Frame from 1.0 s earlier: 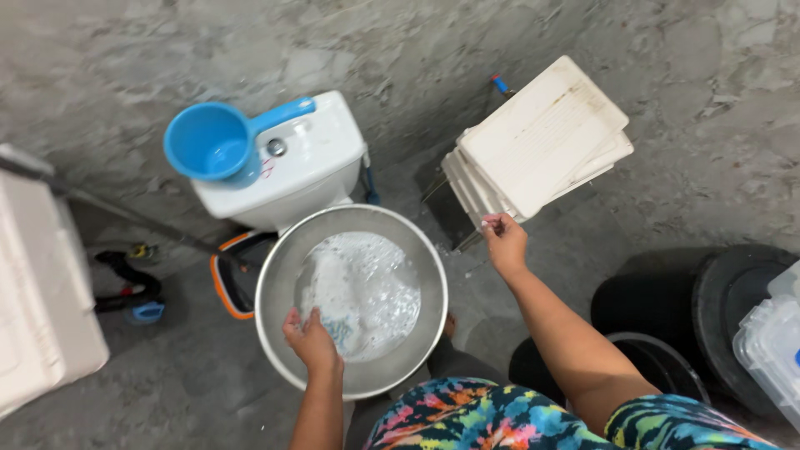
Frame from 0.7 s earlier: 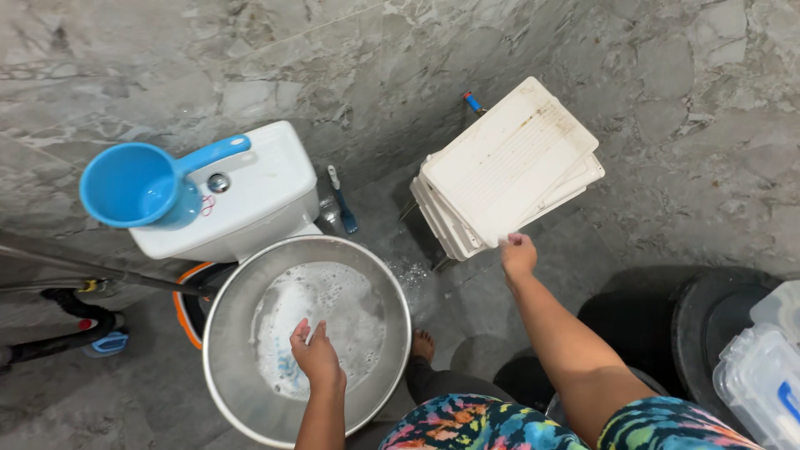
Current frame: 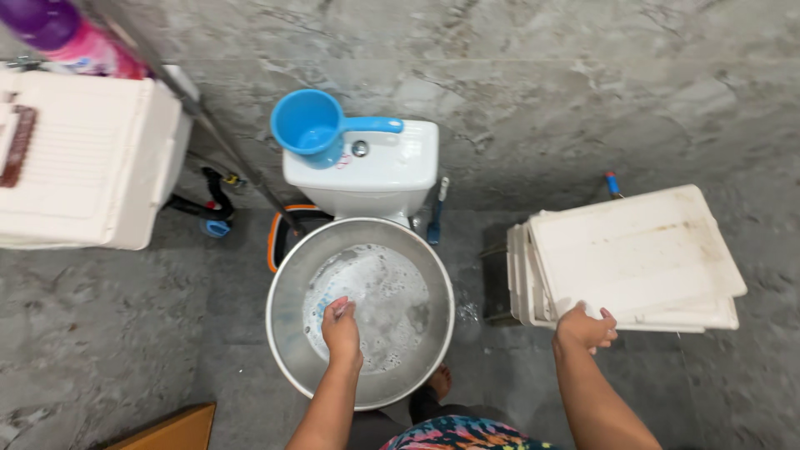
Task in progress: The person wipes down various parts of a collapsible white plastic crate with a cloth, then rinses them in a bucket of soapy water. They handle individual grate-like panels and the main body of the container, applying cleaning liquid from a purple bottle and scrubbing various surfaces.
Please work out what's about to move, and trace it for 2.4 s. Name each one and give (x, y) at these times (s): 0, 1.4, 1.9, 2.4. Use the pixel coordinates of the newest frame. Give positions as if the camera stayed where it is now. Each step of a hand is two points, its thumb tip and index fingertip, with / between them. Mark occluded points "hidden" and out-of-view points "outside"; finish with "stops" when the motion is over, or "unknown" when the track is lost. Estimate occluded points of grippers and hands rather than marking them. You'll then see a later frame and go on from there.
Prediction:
purple bottle with pink label: (72, 34) (129, 79) (143, 113) (167, 169)
left hand: (350, 305)/(346, 298) (234, 240)/(139, 262) (239, 245)/(133, 272) (241, 241)/(143, 264)
right hand: (579, 305)/(600, 313) (74, 33)/(98, 23) unknown

